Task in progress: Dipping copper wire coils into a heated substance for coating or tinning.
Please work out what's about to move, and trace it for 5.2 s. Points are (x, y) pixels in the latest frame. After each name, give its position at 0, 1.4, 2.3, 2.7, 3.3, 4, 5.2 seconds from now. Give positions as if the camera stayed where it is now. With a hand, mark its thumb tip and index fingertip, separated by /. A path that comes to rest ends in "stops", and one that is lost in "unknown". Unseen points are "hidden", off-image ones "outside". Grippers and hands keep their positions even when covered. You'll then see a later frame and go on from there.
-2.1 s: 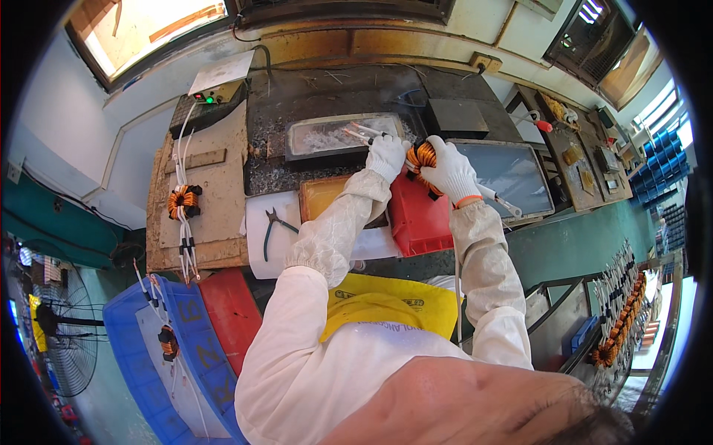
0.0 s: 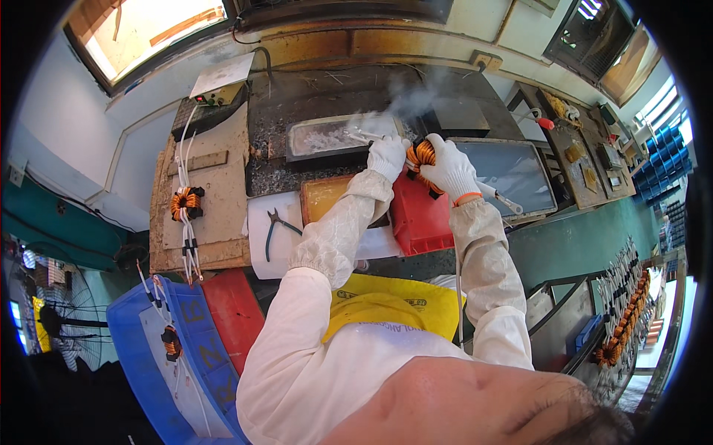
copper wire coil with white leads: (421, 156) (426, 163) (445, 170) (451, 173) stops
left hand: (405, 149)/(400, 149) (406, 157)/(404, 152) (253, 316)/(240, 310) unknown
right hand: (427, 169)/(433, 142) (431, 175)/(439, 149) (441, 173)/(462, 155) (446, 177)/(472, 164) (448, 180)/(473, 167) (444, 175)/(469, 162) (440, 183)/(465, 168)

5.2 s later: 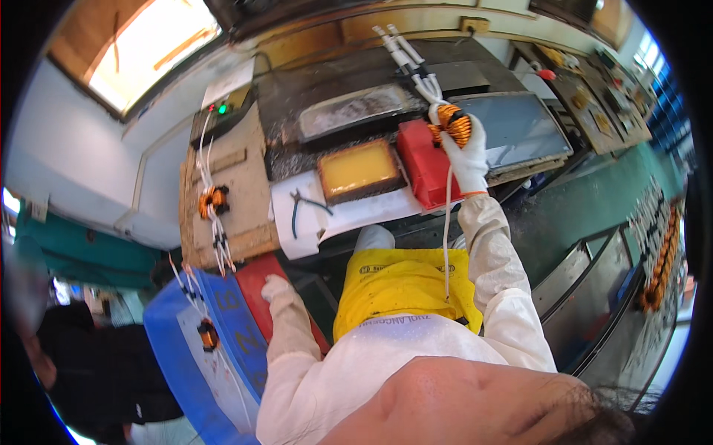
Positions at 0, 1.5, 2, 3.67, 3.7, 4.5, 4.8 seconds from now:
left hand: (283, 284)/(272, 284) (427, 108)/(432, 95) (429, 104)/(437, 92) (401, 87)/(397, 74) (405, 85)/(405, 79) (409, 94)/(394, 79) (403, 99)/(394, 68)

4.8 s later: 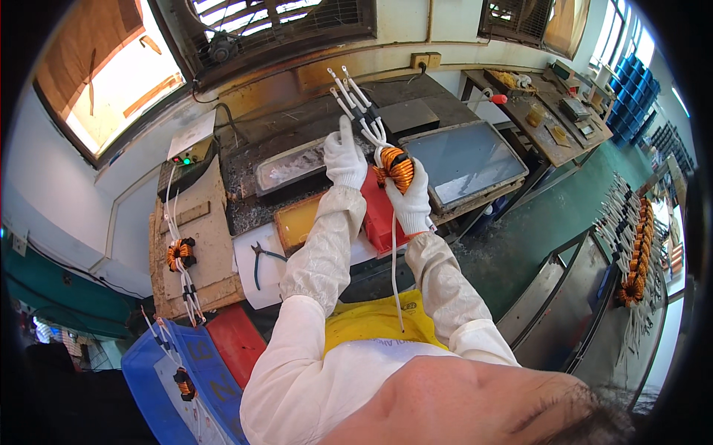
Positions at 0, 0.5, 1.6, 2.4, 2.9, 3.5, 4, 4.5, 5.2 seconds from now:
left hand: (353, 148)/(343, 119) (366, 140)/(377, 122) (378, 145)/(388, 123) (372, 149)/(382, 129) (375, 150)/(385, 130) (372, 169)/(364, 162) (370, 172)/(362, 165) (370, 173)/(365, 166) (370, 172)/(368, 164)

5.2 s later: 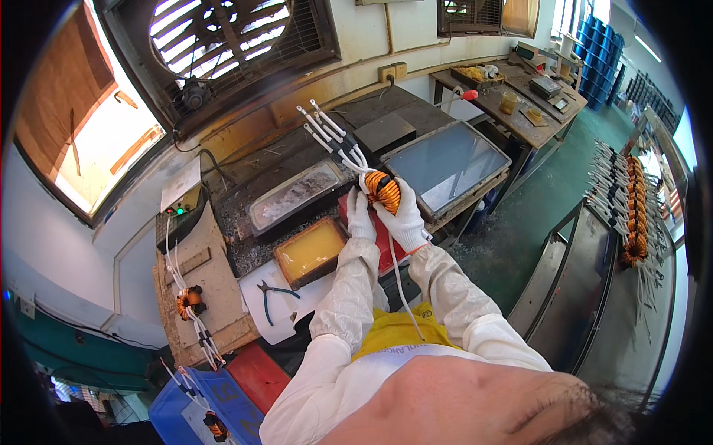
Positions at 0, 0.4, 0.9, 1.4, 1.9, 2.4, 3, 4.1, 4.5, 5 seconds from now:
copper wire coil with white leads: (382, 190) (402, 181) (498, 171) (587, 216) (631, 280) (627, 277) (631, 248) hidden hidden hidden
left hand: (357, 194)/(355, 187) (387, 188)/(384, 179) (481, 179)/(491, 173) (514, 253)/(526, 256) (447, 275)/(454, 277) (453, 281)/(460, 283) (443, 279)/(449, 280) (227, 321)/(221, 319) (215, 345)/(204, 352) (201, 335)/(208, 341)
right hand: (379, 206)/(398, 180) (409, 198)/(417, 167) (505, 191)/(503, 157) (591, 227)/(593, 200) (633, 288)/(644, 269) (620, 289)/(637, 268) (623, 260)/(641, 246) (432, 284)/(429, 281) (424, 286)/(422, 284) (421, 290)/(419, 289)

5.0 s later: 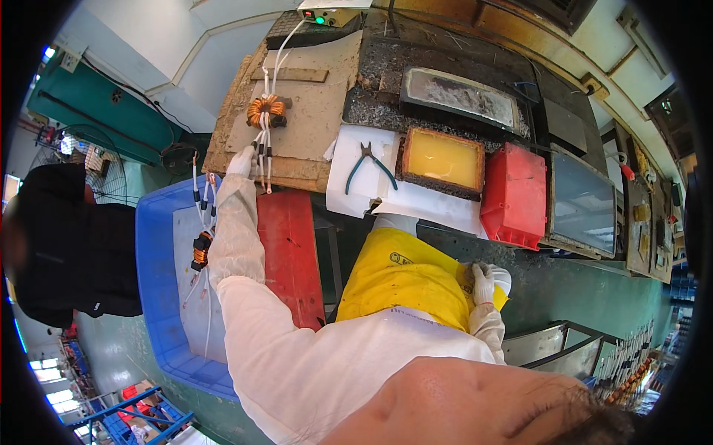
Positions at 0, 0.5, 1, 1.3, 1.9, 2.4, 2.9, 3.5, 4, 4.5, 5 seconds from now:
copper wire coil with white leads: (267, 111) (267, 111) (279, 133) (278, 134) (288, 127) (280, 126) (276, 130) (280, 132) (420, 191) (492, 269) (521, 249)
left hand: (254, 147)/(257, 157) (274, 181)/(269, 182) (290, 188)/(279, 186) (288, 189)/(279, 189) (266, 140)/(267, 143) (272, 141)/(263, 153) (273, 137)/(272, 149) (268, 134)/(256, 138) (330, 179)/(315, 146) (444, 172)/(445, 143) (427, 251)/(452, 204)
right hand: (476, 266)/(474, 263) (476, 267)/(475, 263) (473, 268)/(472, 263) (471, 267)/(470, 263) (461, 262)/(460, 250) (375, 161)/(364, 141) (419, 263)/(415, 252) (438, 279)/(435, 264) (451, 210)/(458, 167) (564, 250)/(547, 269) (594, 245)/(577, 260)

